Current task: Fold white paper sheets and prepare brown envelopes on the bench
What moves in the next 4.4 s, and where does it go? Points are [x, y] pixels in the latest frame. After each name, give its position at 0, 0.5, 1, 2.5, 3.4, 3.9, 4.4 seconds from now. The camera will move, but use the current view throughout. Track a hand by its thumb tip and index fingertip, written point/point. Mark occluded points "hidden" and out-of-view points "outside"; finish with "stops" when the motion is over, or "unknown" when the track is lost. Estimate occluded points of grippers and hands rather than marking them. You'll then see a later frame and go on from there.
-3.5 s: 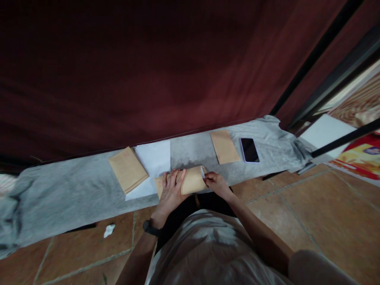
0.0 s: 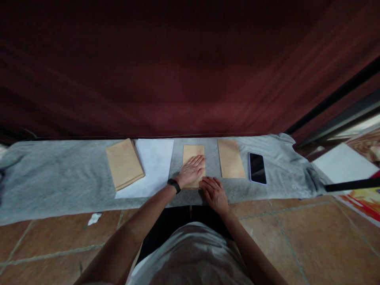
left hand: [203, 170]/[205, 160] [201, 192]/[204, 178] [198, 207]/[201, 188] [198, 205]/[201, 187] [201, 160]/[203, 151] [194, 187]/[197, 176] [189, 186]/[194, 182]

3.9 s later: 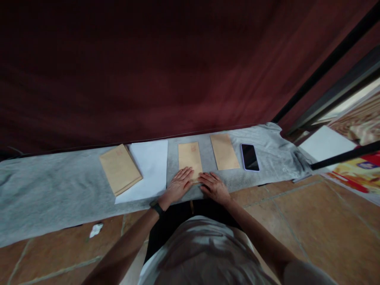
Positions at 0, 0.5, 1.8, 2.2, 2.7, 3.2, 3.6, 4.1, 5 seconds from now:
left hand: [192, 183]/[194, 172] [187, 182]/[191, 178] [193, 195]/[191, 182] [194, 198]/[193, 183] [193, 194]/[191, 180] [197, 178]/[199, 167] [189, 176]/[188, 165] [191, 194]/[194, 181] [186, 193]/[184, 182]
right hand: [202, 188]/[197, 180] [201, 180]/[198, 180] [200, 192]/[196, 181] [198, 193]/[195, 181] [199, 193]/[196, 182] [198, 193]/[195, 182] [198, 193]/[196, 182] [195, 194]/[192, 182] [193, 195]/[192, 183]

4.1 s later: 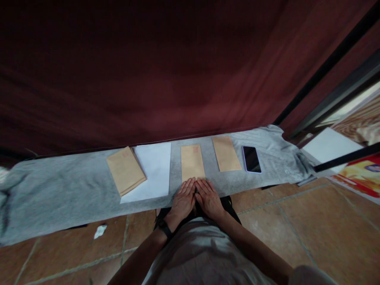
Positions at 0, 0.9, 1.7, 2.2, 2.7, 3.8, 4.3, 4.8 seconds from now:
brown envelope: [192, 163] [193, 163] [192, 163] [194, 154] [194, 160] [194, 165] stops
left hand: [193, 195]/[197, 183] [189, 194]/[187, 183] [188, 180]/[184, 173] [188, 175]/[193, 173] [200, 179]/[199, 178] [200, 156]/[200, 148] [202, 168]/[203, 159] [202, 194]/[202, 178]
right hand: [197, 195]/[195, 183] [196, 195]/[194, 184] [197, 187]/[195, 181] [209, 174]/[205, 170] [201, 182]/[199, 183] [200, 192]/[197, 180] [200, 192]/[197, 181] [205, 192]/[199, 181]

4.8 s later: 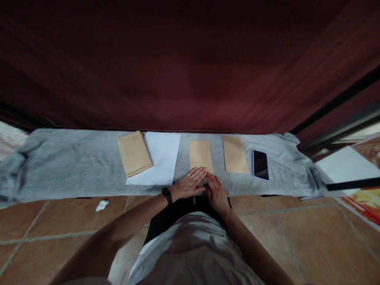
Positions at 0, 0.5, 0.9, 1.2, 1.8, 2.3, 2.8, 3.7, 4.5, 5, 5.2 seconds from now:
brown envelope: [201, 158] [200, 158] [200, 160] [200, 159] [201, 159] [200, 157] [214, 153] [236, 154] stops
white paper sheet: [159, 158] [159, 158] [159, 158] [159, 158] [159, 158] [159, 158] [159, 158] [159, 158] [157, 159] [169, 166] [192, 169]
left hand: [205, 190]/[207, 174] [202, 200]/[203, 179] [197, 200]/[198, 180] [195, 198]/[196, 180] [193, 187]/[196, 179] [196, 179]/[199, 174] [194, 182]/[196, 175] [193, 182]/[196, 176] [173, 182]/[167, 174] [187, 183]/[190, 176] [209, 190]/[212, 184]
right hand: [208, 188]/[204, 177] [202, 189]/[201, 177] [208, 190]/[207, 177] [210, 188]/[209, 176] [214, 183]/[215, 173] [206, 173]/[207, 177] [218, 167]/[220, 174] [240, 168]/[238, 171] [229, 178]/[227, 177] [221, 176]/[220, 175] [214, 173]/[212, 173]

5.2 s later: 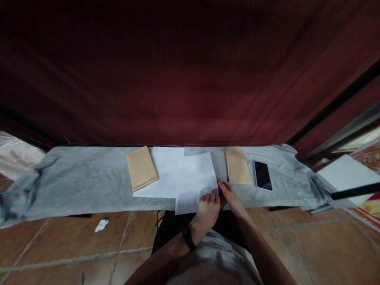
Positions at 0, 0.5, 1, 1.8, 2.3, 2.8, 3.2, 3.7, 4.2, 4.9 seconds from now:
white paper sheet: [197, 181] [204, 179] stops
left hand: [214, 202]/[217, 196] [203, 196]/[201, 184] [204, 194]/[203, 183] [202, 172]/[199, 163] [201, 159]/[199, 151] [205, 197]/[205, 184] [202, 199]/[202, 185] [195, 205]/[194, 190] [200, 202]/[203, 190] [195, 207]/[195, 191]
right hand: [218, 184]/[217, 185] [219, 184]/[219, 177] [222, 183]/[223, 175] [211, 179]/[214, 169] [211, 179]/[214, 169] [212, 178]/[214, 169] [203, 191]/[205, 180] [223, 198]/[224, 186] [212, 204]/[210, 191] [225, 207]/[224, 193]

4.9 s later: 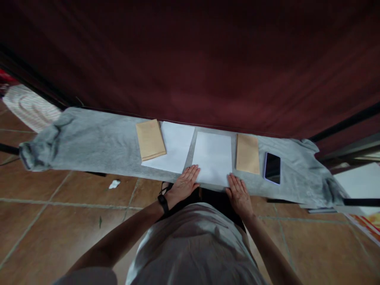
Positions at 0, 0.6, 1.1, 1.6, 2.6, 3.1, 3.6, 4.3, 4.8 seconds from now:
white paper sheet: [212, 158] [211, 159] [213, 159] [213, 165] [212, 159] stops
left hand: [198, 184]/[200, 170] [197, 185]/[201, 172] [194, 178]/[200, 173] [192, 184]/[196, 183] [196, 159]/[194, 164] [198, 153]/[195, 156] [198, 153]/[194, 152] [206, 159]/[209, 149] [210, 163]/[209, 154]
right hand: [227, 190]/[229, 177] [226, 190]/[223, 178] [227, 187]/[222, 179] [229, 191]/[225, 187] [229, 166]/[233, 159] [230, 160]/[228, 153] [224, 159]/[224, 154] [213, 162]/[216, 154] [216, 163]/[219, 154]

